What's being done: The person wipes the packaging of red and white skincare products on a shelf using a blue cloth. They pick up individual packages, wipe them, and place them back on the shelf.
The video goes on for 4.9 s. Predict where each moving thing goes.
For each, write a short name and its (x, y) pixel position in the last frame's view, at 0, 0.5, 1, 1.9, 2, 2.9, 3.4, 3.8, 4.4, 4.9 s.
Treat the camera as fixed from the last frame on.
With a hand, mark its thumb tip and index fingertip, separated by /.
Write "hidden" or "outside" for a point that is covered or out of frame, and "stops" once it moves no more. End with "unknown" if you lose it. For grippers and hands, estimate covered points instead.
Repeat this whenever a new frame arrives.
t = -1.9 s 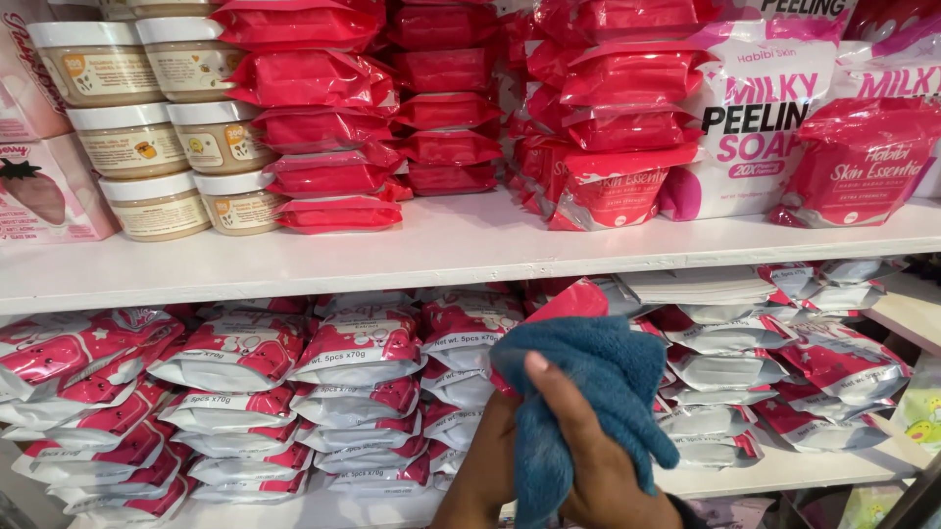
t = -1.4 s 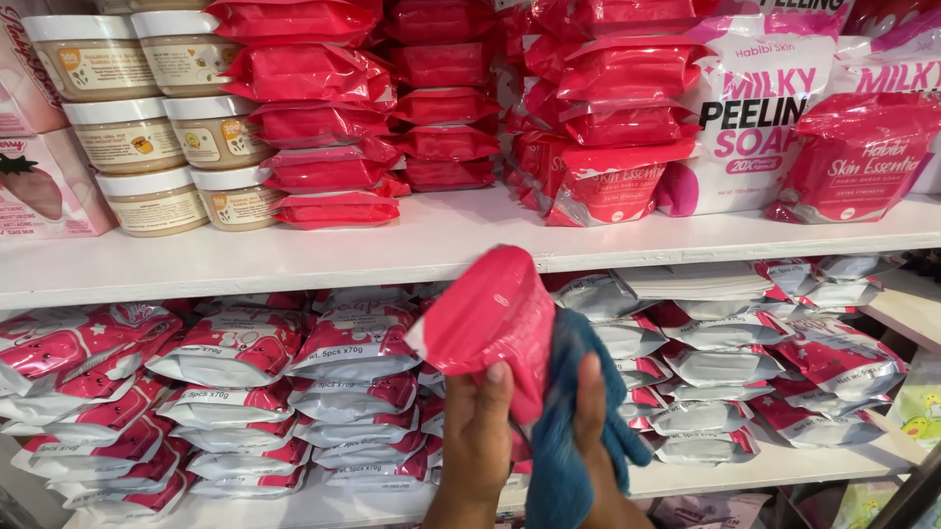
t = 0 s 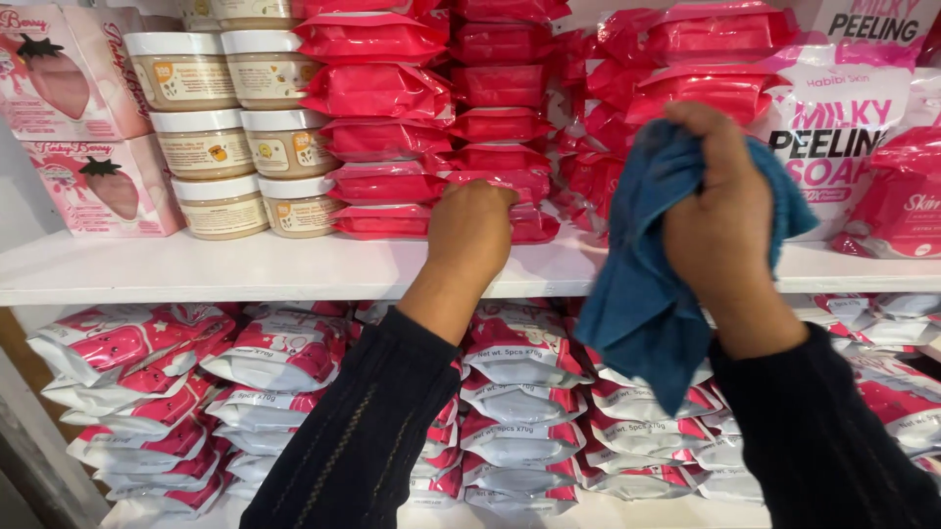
blue cloth: (662, 250) (832, 209) (829, 282) outside outside (661, 305) (518, 368) (556, 384) (520, 420) (504, 457)
red skincare pouch: (507, 220) (510, 211) (481, 215) stops
red skincare pouch: (904, 194) (904, 194) (904, 194) outside outside (548, 324) (434, 345) (445, 378) (456, 370) (471, 377)
left hand: (500, 213)/(513, 199) (502, 206)/(509, 197) (670, 185)/(672, 162) (907, 227)/(852, 187) (911, 230)/(857, 187) (519, 327)/(529, 290) (431, 354)/(489, 330) (432, 365)/(497, 338) (397, 394)/(492, 360) (385, 392)/(488, 369)
right hand: (673, 164)/(674, 124) (864, 115)/(903, 92) (879, 200)/outside outside outside (672, 213)/(776, 142) (464, 415)/(519, 298) (525, 408)/(534, 336) (489, 443)/(495, 367) (459, 468)/(491, 410)

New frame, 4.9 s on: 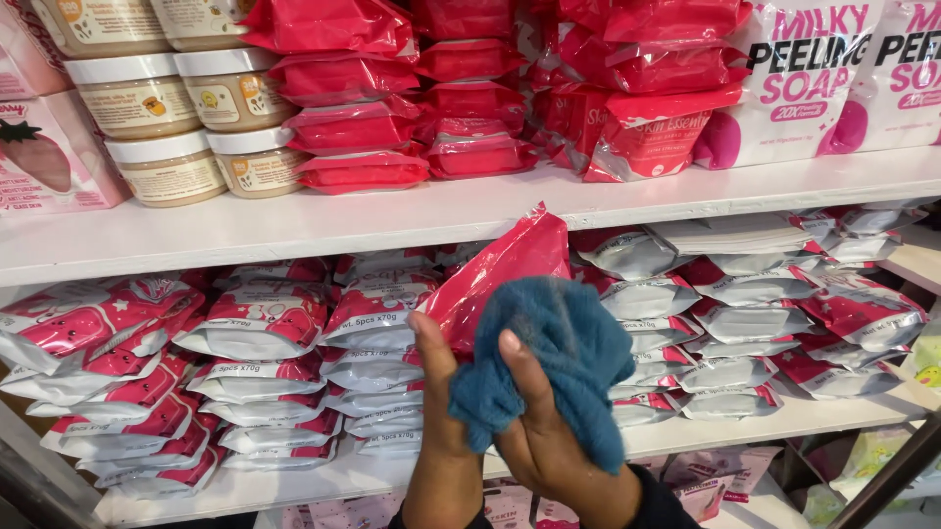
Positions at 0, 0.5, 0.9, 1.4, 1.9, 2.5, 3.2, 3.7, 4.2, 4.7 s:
blue cloth: (547, 353) (592, 361) (610, 361) (630, 385) (583, 340) (562, 353) (603, 369) (559, 443) (575, 378) (584, 397)
red skincare pouch: (507, 287) (506, 306) (524, 279) (536, 289) (504, 313) (501, 310) (493, 312) (457, 313) (467, 317) (491, 310)
left hand: (414, 319)/(508, 290) (409, 335)/(476, 287) (529, 315)/(464, 284) (560, 347)/(499, 266) (465, 327)/(509, 290) (453, 320)/(513, 299) (389, 319)/(439, 284) (412, 314)/(435, 279) (428, 313)/(447, 268) (472, 318)/(467, 290)
right hand: (500, 371)/(535, 309) (583, 329)/(609, 265) (611, 341)/(662, 293) (584, 370)/(641, 344) (564, 349)/(580, 273) (527, 351)/(537, 284) (566, 371)/(625, 316) (514, 444)/(562, 387) (538, 386)/(578, 317) (565, 391)/(601, 325)

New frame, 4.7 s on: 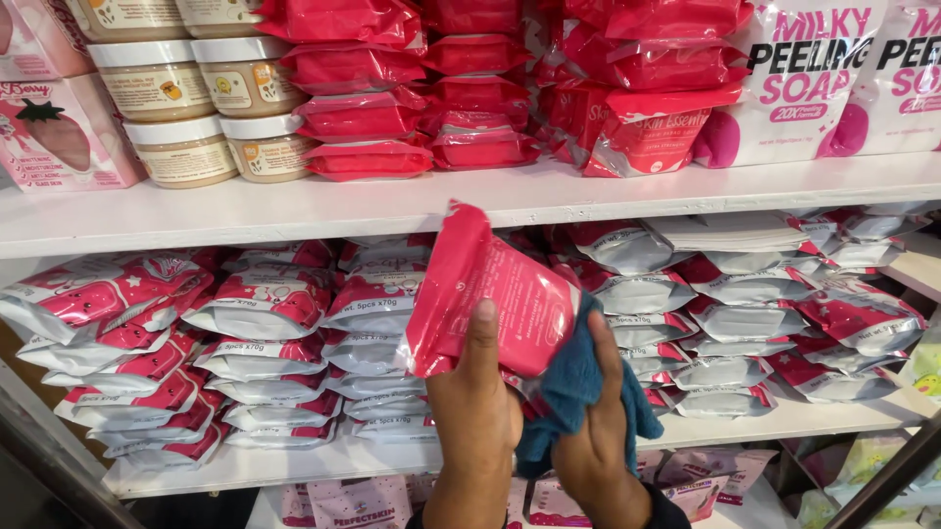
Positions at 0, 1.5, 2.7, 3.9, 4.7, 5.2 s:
blue cloth: (581, 389) (599, 360) (614, 231) (619, 237) (626, 249) (625, 250)
red skincare pouch: (493, 301) (555, 290) (503, 65) (502, 113) (516, 120) (516, 116)
left hand: (474, 308)/(470, 282) (544, 351)/(506, 272) (472, 24)/(432, 7) (482, 140)/(530, 84) (479, 163)/(535, 91) (491, 153)/(527, 88)
right hand: (562, 384)/(600, 321) (554, 338)/(568, 289) (590, 197)/(602, 152) (578, 208)/(595, 172) (579, 221)/(599, 180) (587, 220)/(601, 179)

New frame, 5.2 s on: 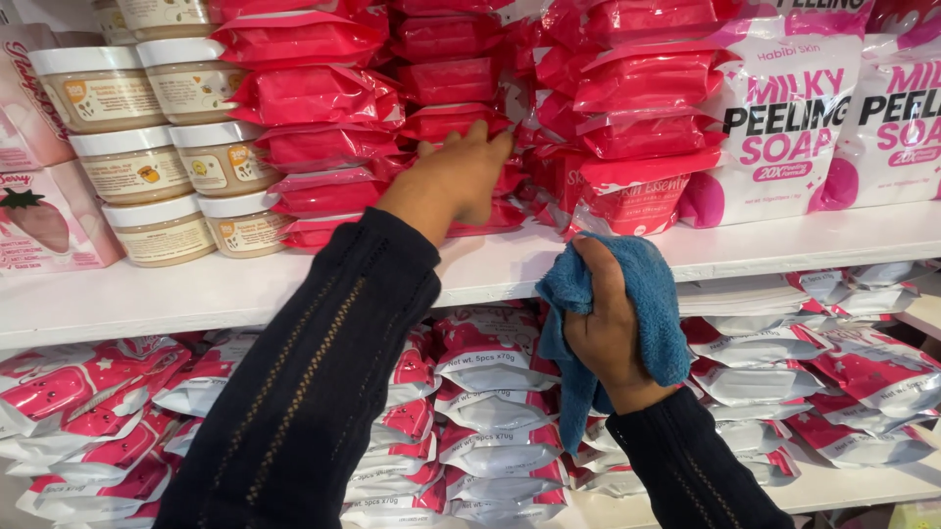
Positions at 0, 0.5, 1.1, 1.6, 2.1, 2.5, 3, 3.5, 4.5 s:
blue cloth: (610, 312) (609, 308) (604, 310) (616, 315) (728, 283) (758, 243) (755, 231) (770, 192) (527, 452)
red skincare pouch: (488, 173) (477, 179) (480, 179) (487, 182) (455, 163) stops
red skincare pouch: (644, 19) (644, 19) (644, 19) (644, 19) (644, 19) (644, 19) outside (589, 123) (479, 379)
left hand: (469, 208)/(504, 142) (470, 209)/(509, 135) (478, 215)/(502, 137) (466, 191)/(524, 159) (523, 117)/(534, 14) outside outside unknown
right hand: (568, 279)/(579, 237) (555, 277)/(572, 236) (562, 280)/(576, 239) (566, 283)/(582, 241) (753, 201)/(773, 159) (749, 142)/(774, 105) (739, 153)/(750, 97) (720, 165)/(839, 68) (477, 448)/(487, 389)

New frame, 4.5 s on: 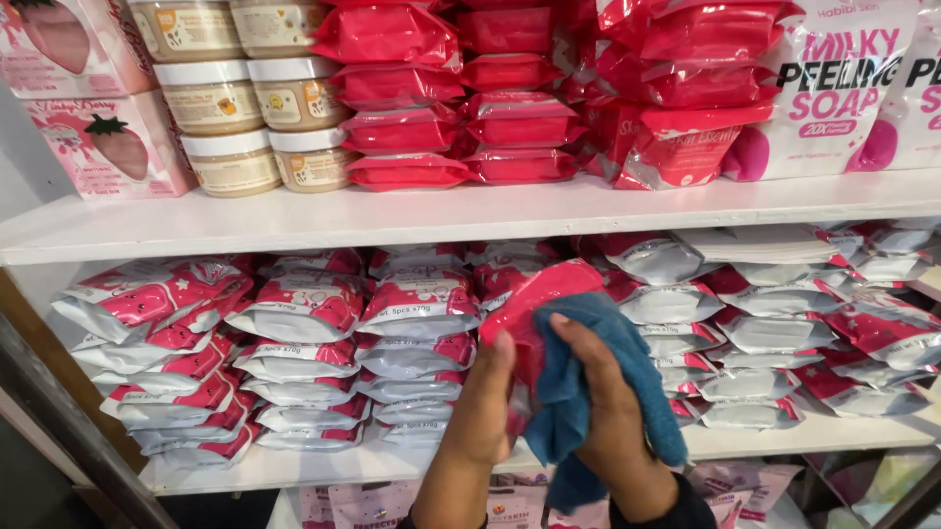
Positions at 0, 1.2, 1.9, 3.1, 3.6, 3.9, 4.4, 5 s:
blue cloth: (595, 382) (562, 379) (549, 388) (591, 374) (569, 384) (565, 361) (555, 365) (544, 386)
red skincare pouch: (537, 323) (504, 345) (511, 312) (535, 311) (506, 325) (513, 323) (510, 326) (500, 354)
left hand: (502, 335)/(531, 302) (456, 349)/(520, 327) (441, 343)/(503, 315) (534, 365)/(518, 298) (477, 332)/(499, 306) (457, 331)/(512, 310) (454, 344)/(517, 324) (451, 349)/(517, 331)
right hand: (544, 380)/(559, 324) (529, 374)/(545, 309) (494, 394)/(533, 315) (557, 359)/(609, 312) (552, 374)/(566, 313) (537, 378)/(563, 305) (518, 396)/(544, 318) (513, 390)/(543, 325)

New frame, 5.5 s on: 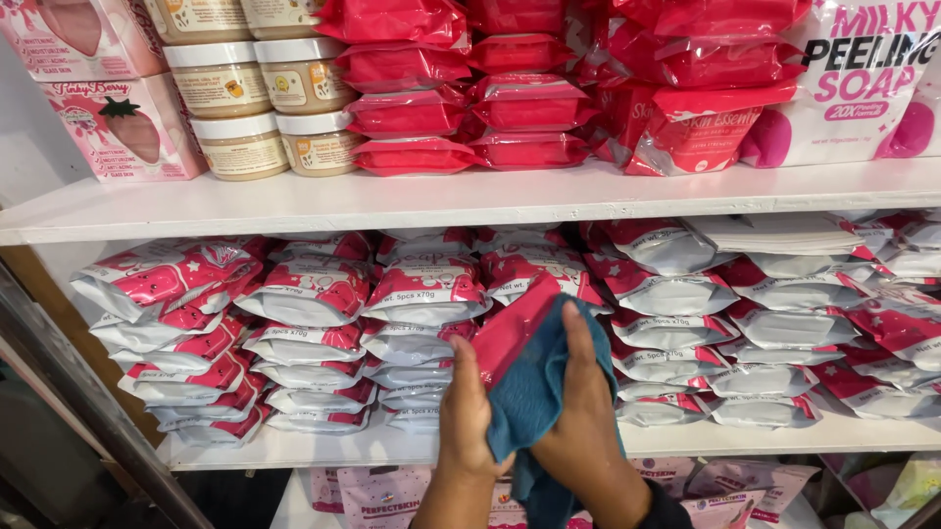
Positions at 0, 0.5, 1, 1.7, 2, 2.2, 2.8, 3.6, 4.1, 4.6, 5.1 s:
blue cloth: (541, 397) (570, 399) (562, 405) (571, 396) (566, 394) (568, 414) (586, 408) (591, 443) (618, 421) (573, 421) (585, 380)
red skincare pouch: (515, 331) (512, 339) (510, 339) (542, 331) (518, 332) (511, 337) (534, 387) (532, 354) (565, 348) (510, 321) (505, 328)
left hand: (453, 337)/(524, 318) (443, 336)/(505, 308) (442, 331)/(507, 308) (536, 351)/(539, 307) (469, 330)/(520, 318) (446, 326)/(495, 306) (506, 354)/(555, 340) (439, 324)/(500, 299) (570, 389)/(515, 313) (469, 327)/(497, 322) (491, 340)/(503, 340)
right hand: (510, 390)/(580, 308) (538, 402)/(597, 324) (533, 428)/(574, 315) (545, 382)/(597, 304) (528, 404)/(591, 324) (533, 414)/(585, 340) (593, 329)/(610, 252) (599, 361)/(596, 312) (637, 340)/(644, 313) (556, 423)/(598, 376) (575, 362)/(596, 285)

